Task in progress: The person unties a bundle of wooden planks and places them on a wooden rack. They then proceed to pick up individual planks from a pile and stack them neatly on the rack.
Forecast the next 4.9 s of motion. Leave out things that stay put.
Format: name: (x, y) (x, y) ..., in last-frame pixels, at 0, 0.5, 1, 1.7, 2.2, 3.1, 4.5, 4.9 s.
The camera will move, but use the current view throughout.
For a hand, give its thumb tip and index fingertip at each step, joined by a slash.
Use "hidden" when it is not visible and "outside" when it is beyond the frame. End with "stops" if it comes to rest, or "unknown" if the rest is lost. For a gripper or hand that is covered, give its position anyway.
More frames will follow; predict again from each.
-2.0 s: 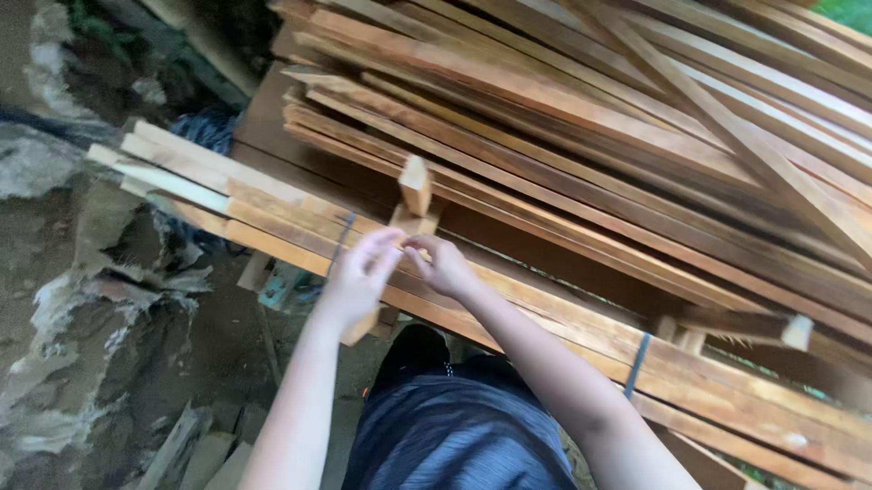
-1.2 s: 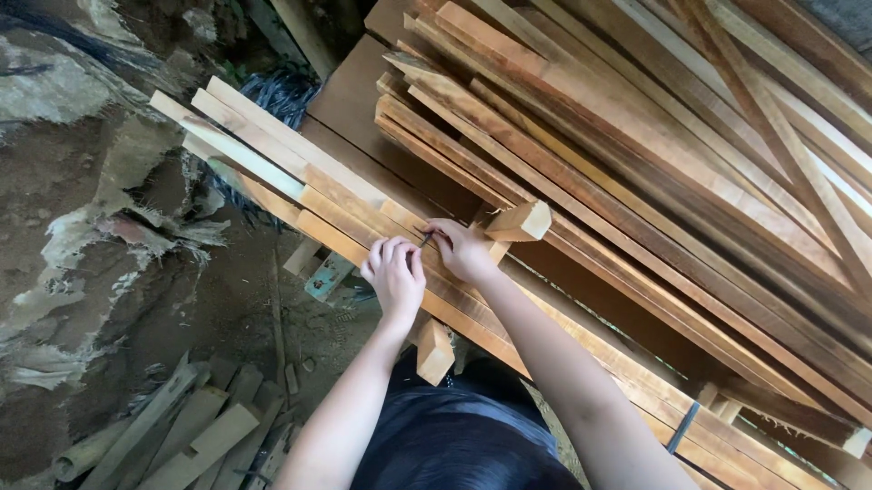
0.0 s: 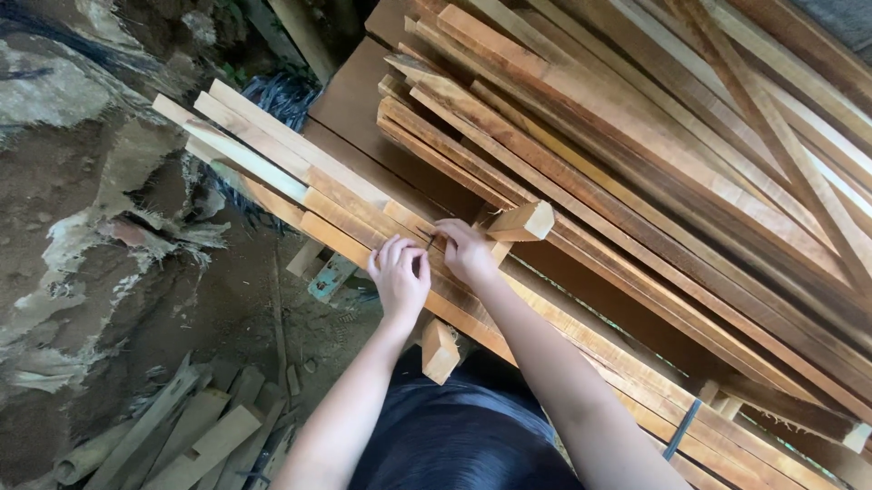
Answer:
bundle of wooden planks tied with two dark straps: (540, 340) (540, 340) (540, 338) (533, 322) (538, 324) (535, 326) (504, 296) (505, 305)
left hand: (425, 254)/(425, 255) (427, 253)/(423, 254) (395, 239)/(363, 231) (377, 240)/(357, 248) (442, 246)/(436, 248) (430, 242)/(426, 243) (346, 198)/(354, 230) (352, 221)/(368, 236)
right hand: (452, 237)/(433, 236) (452, 239)/(432, 235) (429, 229)/(434, 233) (435, 201)/(425, 204) (456, 234)/(438, 236) (452, 235)/(434, 230) (379, 196)/(398, 205) (382, 209)/(405, 218)

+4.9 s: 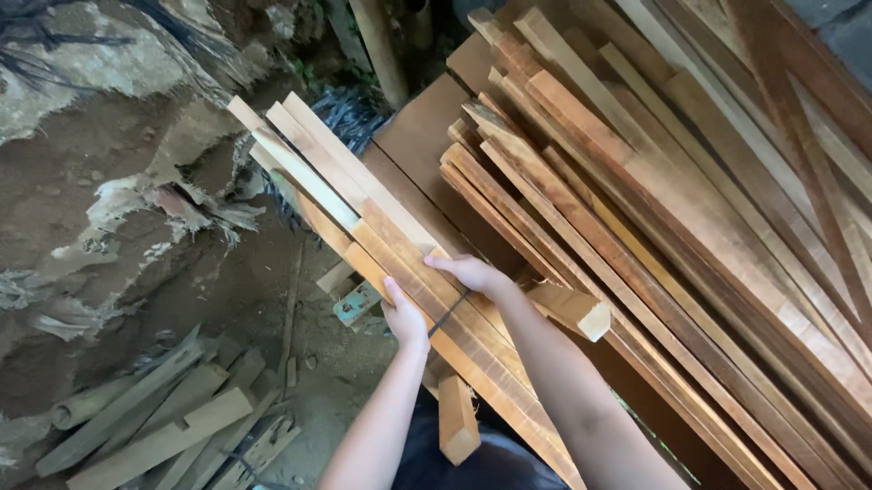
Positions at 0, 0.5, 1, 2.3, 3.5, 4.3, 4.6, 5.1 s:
bundle of wooden planks tied with two dark straps: (525, 392) (563, 440) (557, 470) (547, 474) outside outside outside outside
left hand: (391, 272)/(401, 284) (396, 283)/(359, 281) outside/(615, 445) (514, 484)/(554, 449) outside/(568, 480) outside outside outside
right hand: (422, 262)/(441, 270) (508, 352)/(517, 335) outside outside outside outside outside outside

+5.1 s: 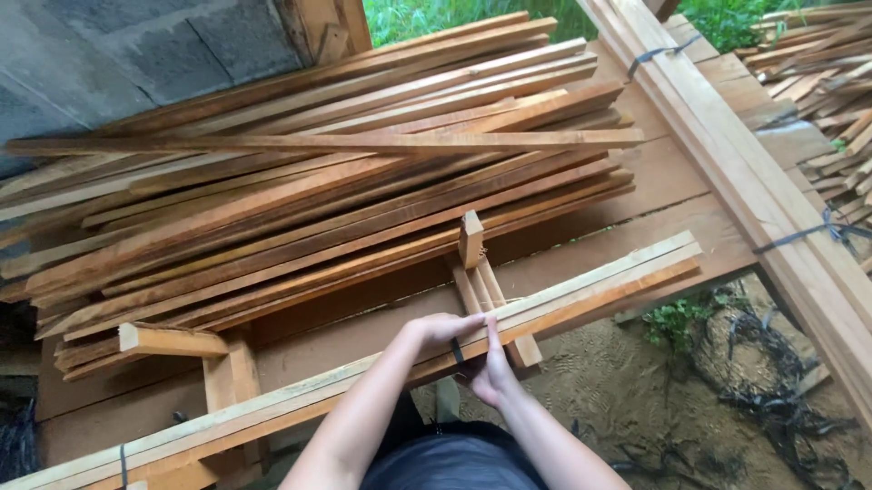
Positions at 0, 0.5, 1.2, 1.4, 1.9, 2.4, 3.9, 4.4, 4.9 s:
bundle of wooden planks tied with two dark straps: (316, 395) (295, 416) (282, 420) (282, 420) (286, 408) (295, 404) (327, 393) stops
left hand: (488, 319)/(468, 334) (368, 366)/(356, 355) (182, 419)/(190, 400) outside (86, 476)/(146, 443) (88, 461)/(134, 466) (280, 399)/(316, 392) (306, 403)/(328, 397) (306, 402)/(326, 410)
right hand: (500, 296)/(462, 332) (372, 384)/(374, 367) (244, 396)/(262, 384) (193, 407)/(214, 396) (113, 448)/(152, 442) (131, 436)/(165, 439) (322, 354)/(358, 360) (311, 366)/(358, 353) (325, 350)/(378, 338)

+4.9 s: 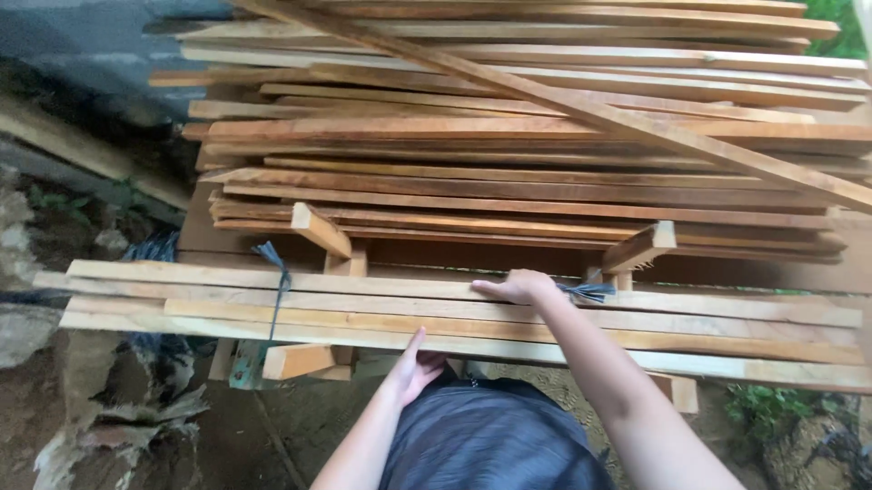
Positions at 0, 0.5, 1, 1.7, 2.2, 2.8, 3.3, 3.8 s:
left hand: (424, 324)/(429, 337) (542, 300)/(537, 287) (564, 309)/(540, 294) (541, 302)/(533, 277) (445, 300)/(427, 294) (439, 330)/(427, 309) (364, 337)/(381, 347) (367, 312)/(377, 319)
right hand: (470, 287)/(509, 293) (585, 354)/(562, 365) (599, 326)/(578, 334) (553, 344)/(544, 358) (471, 302)/(499, 305) (471, 307)/(500, 312) (497, 305)/(525, 290) (502, 308)/(525, 290)

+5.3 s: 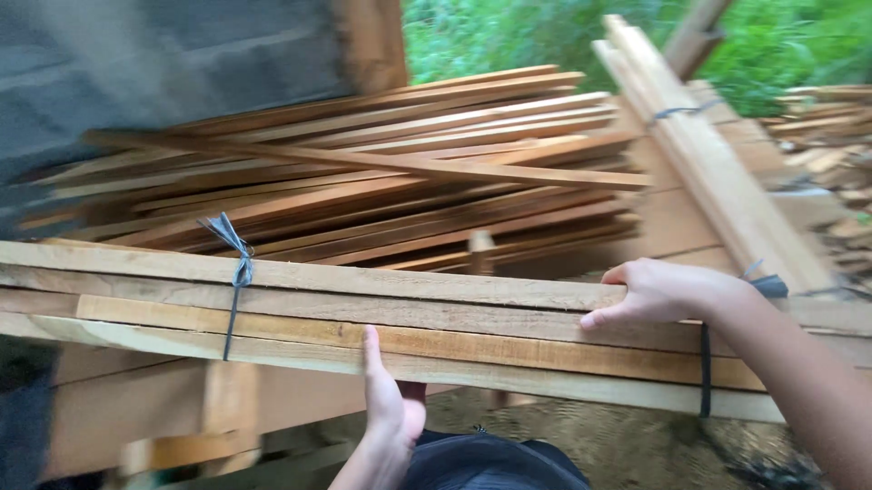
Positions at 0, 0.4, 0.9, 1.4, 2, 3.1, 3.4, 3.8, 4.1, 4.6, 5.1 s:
bundle of wooden planks tied with two dark straps: (470, 335) (614, 326) (702, 289) (743, 231) (737, 235) (743, 232) (749, 237) (739, 236) (744, 234) (762, 205) (781, 204)
left hand: (366, 328)/(378, 335) (599, 289)/(586, 300) (738, 217)/(715, 235) (784, 150)/(744, 182) (765, 158)/(723, 194) (789, 216)/(735, 229) (808, 249)/(758, 249) (797, 254)/(750, 259) (818, 256)/(759, 268) (853, 361)/(790, 363) outside/(824, 434)
right hand: (589, 326)/(614, 289) (796, 344)/(798, 333) (861, 345)/(859, 355) (871, 287)/(867, 311) (851, 286)/(844, 312) outside outside outside outside outside outside

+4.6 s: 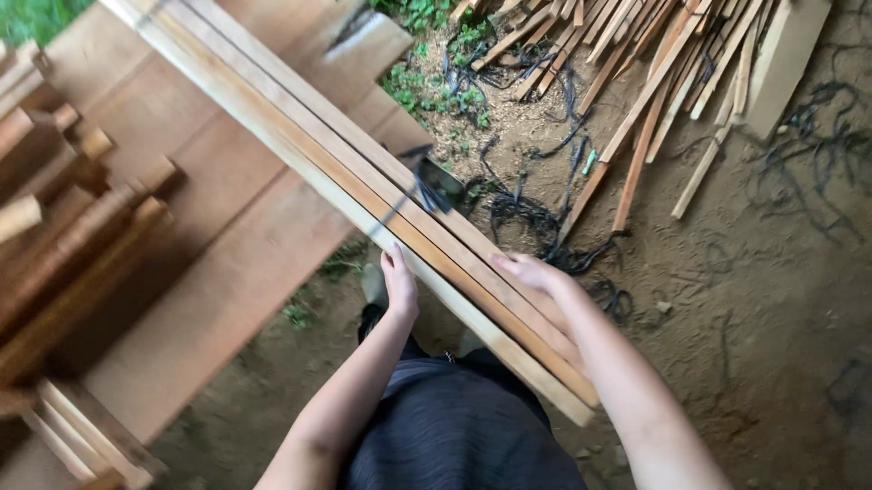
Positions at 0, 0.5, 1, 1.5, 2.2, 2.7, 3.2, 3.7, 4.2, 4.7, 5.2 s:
bundle of wooden planks tied with two dark straps: (275, 103) (264, 98) (272, 103) (277, 99) (276, 96) (259, 96) (241, 104) stops
left hand: (394, 241)/(384, 252) (443, 283)/(434, 294) (468, 294)/(454, 306) (491, 295)/(471, 305) (484, 292)/(462, 297) (473, 285)/(451, 287) (415, 283)/(368, 261) (237, 283)/(186, 257) (42, 280)/outside outside outside
right hand: (496, 258)/(502, 262) (520, 288)/(523, 289) (546, 300)/(545, 293) (620, 277)/(586, 279) (650, 292)/(604, 287) (600, 279)/(581, 285) (487, 270)/(499, 241) (308, 248)/(318, 210) (102, 224)/(84, 180) outside outside

